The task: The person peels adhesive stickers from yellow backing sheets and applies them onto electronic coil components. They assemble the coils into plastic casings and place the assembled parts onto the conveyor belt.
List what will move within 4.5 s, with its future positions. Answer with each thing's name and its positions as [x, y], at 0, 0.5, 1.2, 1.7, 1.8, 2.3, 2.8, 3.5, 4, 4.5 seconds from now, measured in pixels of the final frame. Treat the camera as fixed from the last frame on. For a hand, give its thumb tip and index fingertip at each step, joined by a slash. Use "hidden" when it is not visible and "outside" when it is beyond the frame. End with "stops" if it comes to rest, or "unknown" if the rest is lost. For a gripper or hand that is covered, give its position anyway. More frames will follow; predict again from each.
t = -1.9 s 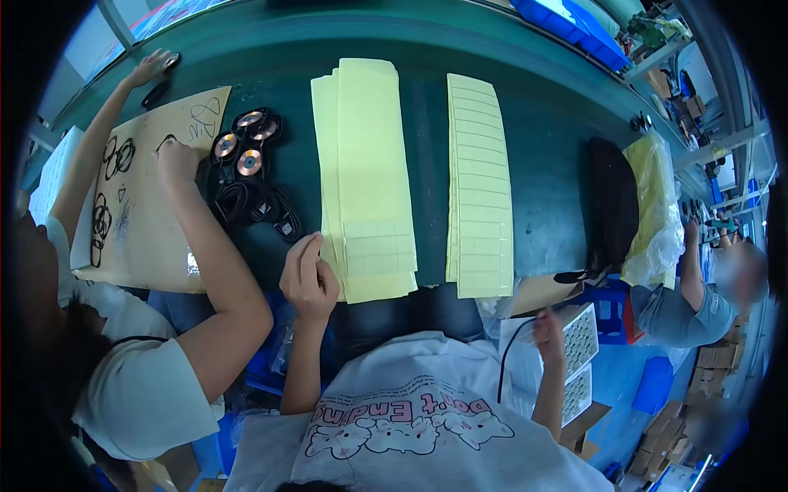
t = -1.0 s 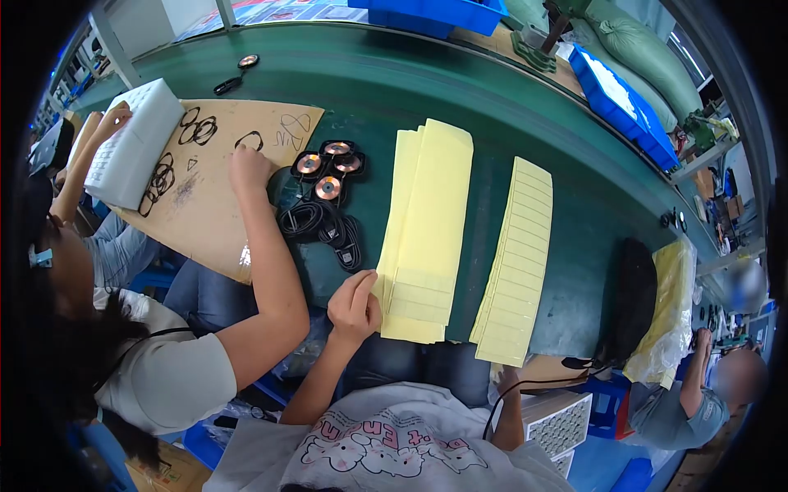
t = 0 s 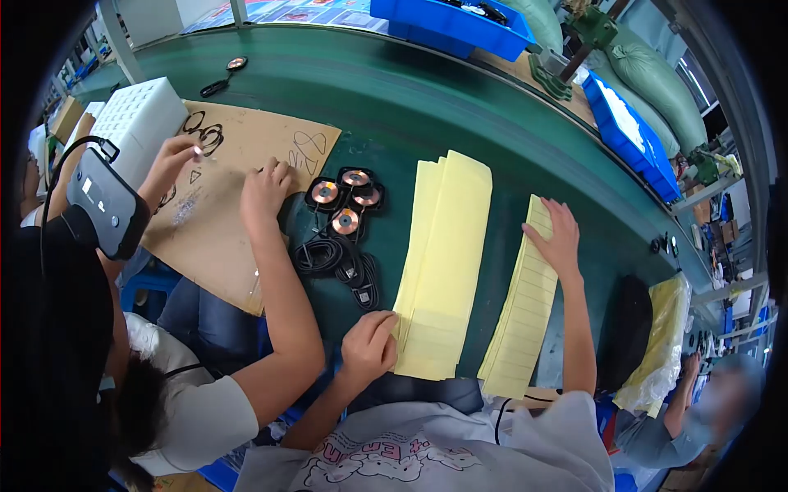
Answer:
stack of yellow sticker sheets: [523, 301] [523, 301] [537, 295] [533, 290] stops
black coil charger with cable: [667, 245] [667, 245] [667, 245] [667, 245] [667, 245] [667, 245] [643, 220] [483, 198] [500, 184] [472, 210]
white round backing paper: hidden hidden hidden hidden hidden hidden hidden [454, 204] [501, 162] [473, 182]
left hand: [386, 332]/[392, 316] [505, 224]/[515, 218] [484, 218]/[493, 210] [488, 221]/[497, 213] [488, 221]/[497, 213] [492, 224]/[502, 213] [490, 225]/[502, 215] [474, 193]/[517, 213] [470, 178]/[497, 174] [476, 205]/[474, 186]
right hand: [528, 227]/[546, 203] [524, 211]/[535, 196] [575, 211]/[563, 194] [575, 209]/[560, 195] [574, 210]/[559, 195] [524, 215]/[536, 195] [621, 219]/[630, 219] [608, 206]/[607, 202] [577, 248]/[577, 243] [452, 320]/[452, 307]

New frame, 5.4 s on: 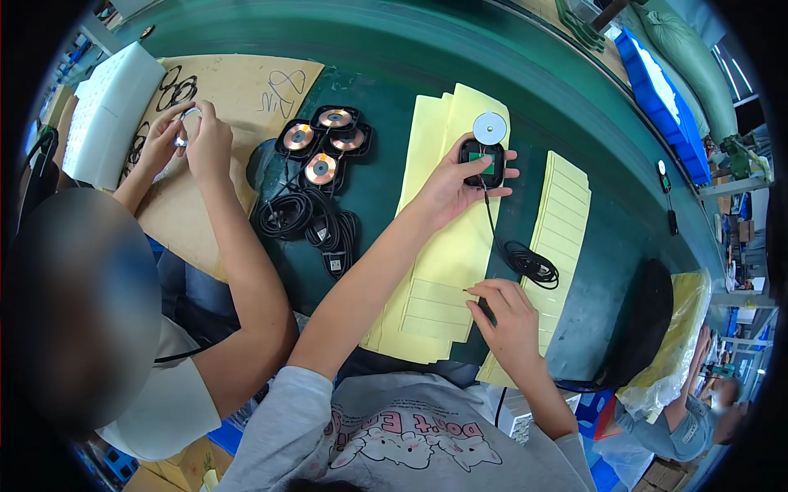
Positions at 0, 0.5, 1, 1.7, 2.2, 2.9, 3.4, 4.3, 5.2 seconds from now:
black coil charger with cable: [483, 165] [485, 164] [498, 164] [500, 165] [497, 166] [497, 160] [508, 163] [503, 153] [494, 174]
small yellowish adhesive sticker: [469, 292] [473, 319] [493, 176] [496, 175] [493, 178] [494, 169] hidden hidden hidden
white round backing paper: [490, 128] [494, 130] [510, 138] [515, 144] [515, 144] [503, 136] [512, 139] [510, 136] [502, 156]
left hand: [488, 155]/[490, 135] [492, 156]/[493, 138] [463, 124]/[509, 145] [469, 123]/[514, 151] [470, 125]/[510, 151] [468, 129]/[508, 147] [481, 135]/[513, 149] [495, 138]/[515, 138] [476, 130]/[509, 146]
right hand: [474, 303]/[479, 297] [485, 320]/[490, 314] [511, 173]/[518, 170] [510, 169]/[518, 166] [510, 172]/[519, 171] [500, 181]/[506, 181] [501, 186]/[510, 182] [532, 123]/[516, 148] [517, 149]/[513, 167]

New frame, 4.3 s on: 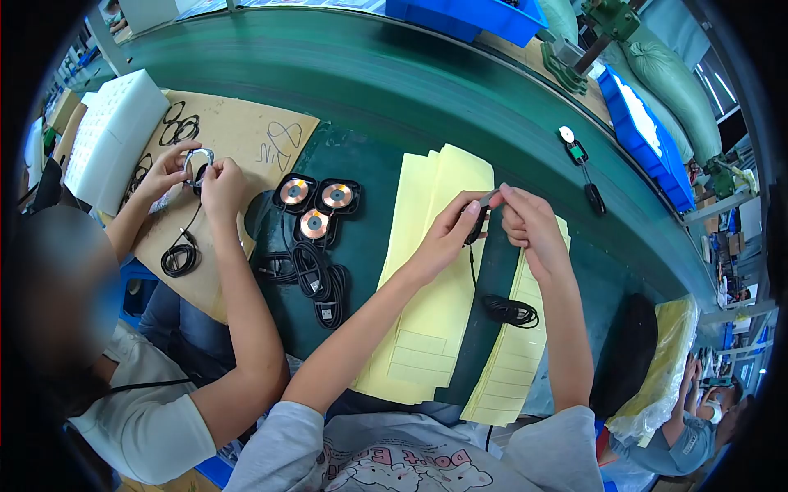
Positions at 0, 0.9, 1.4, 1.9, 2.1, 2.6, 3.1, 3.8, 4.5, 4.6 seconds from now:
black coil charger with cable: [477, 223] [465, 241] [456, 232] [457, 232] [457, 232] [457, 232] [458, 234] [478, 235] [490, 234] [491, 235]
black coil charger with cable: [576, 151] [576, 151] [576, 151] [576, 151] [576, 151] [507, 107] [552, 247] stops
white round backing paper: [489, 197] [481, 215] [585, 178] [571, 163] [568, 165] hidden hidden hidden hidden hidden
white round backing paper: [566, 134] [566, 134] [566, 134] [566, 134] [566, 134] [495, 88] [543, 223] stops
left hand: [475, 199]/[493, 197] [457, 192]/[488, 204] [447, 185]/[479, 194] [447, 184]/[479, 193] [448, 185]/[479, 194] [445, 186]/[476, 193] [446, 185]/[478, 195] [470, 195]/[491, 206] [489, 218]/[502, 210] [489, 221]/[504, 212]
right hand: [509, 184]/[494, 208] [495, 209]/[491, 225] [585, 176]/[582, 181] [565, 164]/[554, 169] [569, 166]/[558, 162] [525, 149]/[535, 159] [564, 307]/[559, 322] [494, 226]/[495, 216] [514, 233]/[508, 240] [513, 235]/[508, 242]

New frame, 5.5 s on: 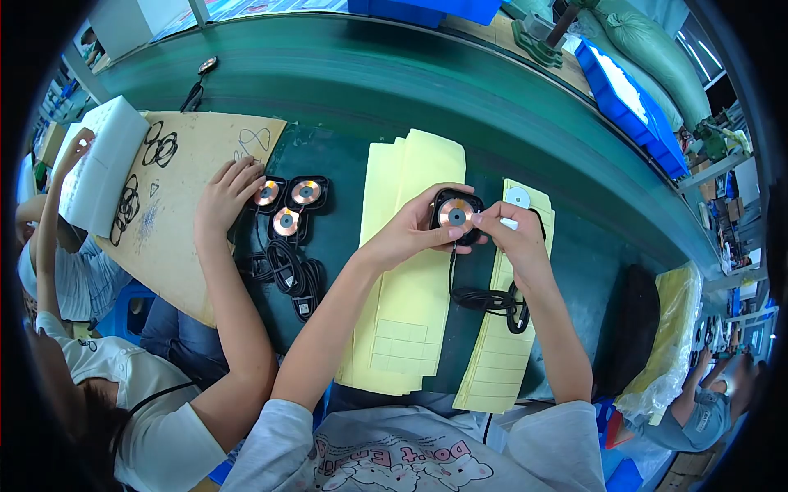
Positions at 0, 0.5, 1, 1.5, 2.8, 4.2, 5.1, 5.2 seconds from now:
black coil charger with cable: [456, 216] [458, 219] [455, 218] [447, 222] [263, 148] [208, 173] stops
black coil charger with cable: [533, 221] [533, 221] [533, 221] [533, 221] [533, 221] [451, 222] [421, 204] [421, 210]
white round backing paper: [508, 224] [510, 230] [505, 230] [499, 222] hidden [495, 194] [450, 177] [449, 176]
white round backing paper: [517, 197] [517, 197] [517, 197] [517, 197] [517, 197] [439, 180] [422, 171] [423, 171]
left hand: [467, 229]/[471, 191] [465, 225]/[471, 195] [462, 221]/[469, 194] [462, 226]/[470, 200] [398, 169]/[427, 157] [409, 167]/[467, 173] [414, 172]/[438, 164] [406, 169]/[440, 166]
right hand: [476, 218]/[477, 225] [476, 222]/[479, 228] [473, 222]/[477, 228] [466, 218]/[486, 229] [265, 113]/[284, 145] [456, 193]/[468, 196] [421, 168]/[427, 178] [421, 167]/[426, 177]

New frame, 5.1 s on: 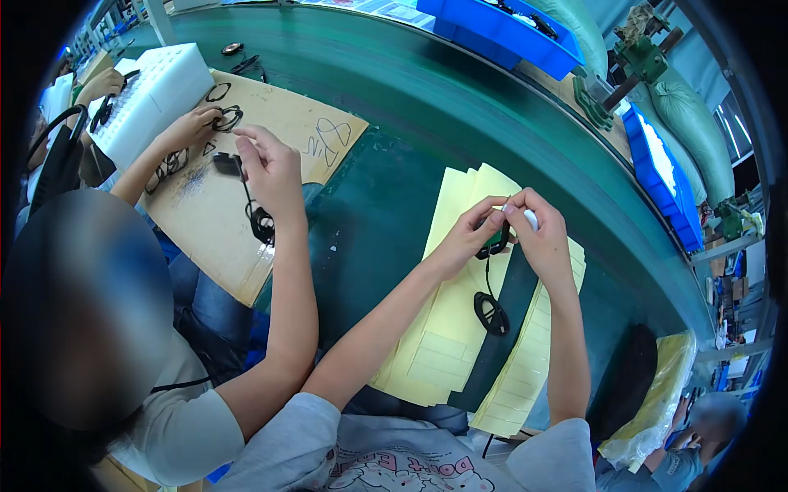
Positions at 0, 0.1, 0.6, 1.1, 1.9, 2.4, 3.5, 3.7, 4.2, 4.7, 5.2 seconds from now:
black coil charger with cable: [496, 236] [496, 241] [498, 248] [494, 252] [488, 250] hidden [493, 257] [495, 255] [495, 250] stops
small yellowish adhesive sticker: hidden hidden hidden hidden hidden [453, 351] [491, 254] [493, 251] [494, 247] stops
white round backing paper: [531, 219] [529, 218] [535, 227] [535, 234] [501, 317] [478, 361] [526, 254] hidden hidden hidden hidden
white round backing paper: [505, 208] [506, 208] [509, 220] [517, 230] [494, 316] [478, 361] [526, 254] hidden hidden hidden hidden
left hand: [500, 208]/[515, 204] [495, 203]/[517, 206] [497, 205]/[522, 223] [492, 198]/[518, 227] [492, 199]/[515, 230] unknown
right hand: [509, 206]/[509, 215] [509, 205]/[509, 214] [514, 211]/[517, 224] [518, 220]/[523, 230] [461, 355]/[468, 344] [458, 359]/[464, 354] [499, 255]/[503, 251] [501, 254]/[506, 246] [495, 260]/[502, 261] [495, 259]/[504, 263] [539, 234]/[536, 237]

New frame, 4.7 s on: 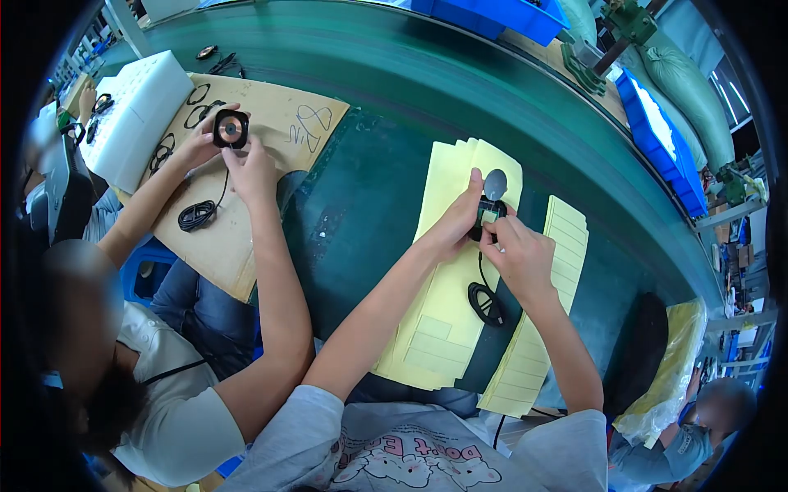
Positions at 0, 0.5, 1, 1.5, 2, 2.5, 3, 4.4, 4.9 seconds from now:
black coil charger with cable: [488, 221] [488, 219] [487, 224] [490, 223] [492, 226] [503, 216] [510, 210] [513, 219] [512, 219]
left hand: [473, 167]/[507, 193] [470, 165]/[510, 190] [473, 164]/[506, 204] [476, 168]/[504, 186] [481, 169]/[512, 189] [500, 184]/[516, 194] [509, 197]/[520, 188] [514, 207]/[525, 199] [516, 207]/[526, 200]
right hand: [490, 232]/[500, 235] [535, 202]/[532, 206] [539, 196]/[542, 207] [535, 197]/[532, 210] [513, 204]/[509, 193] [517, 212]/[520, 191] [533, 206]/[526, 218] [526, 221]/[531, 230] [524, 224]/[534, 230]

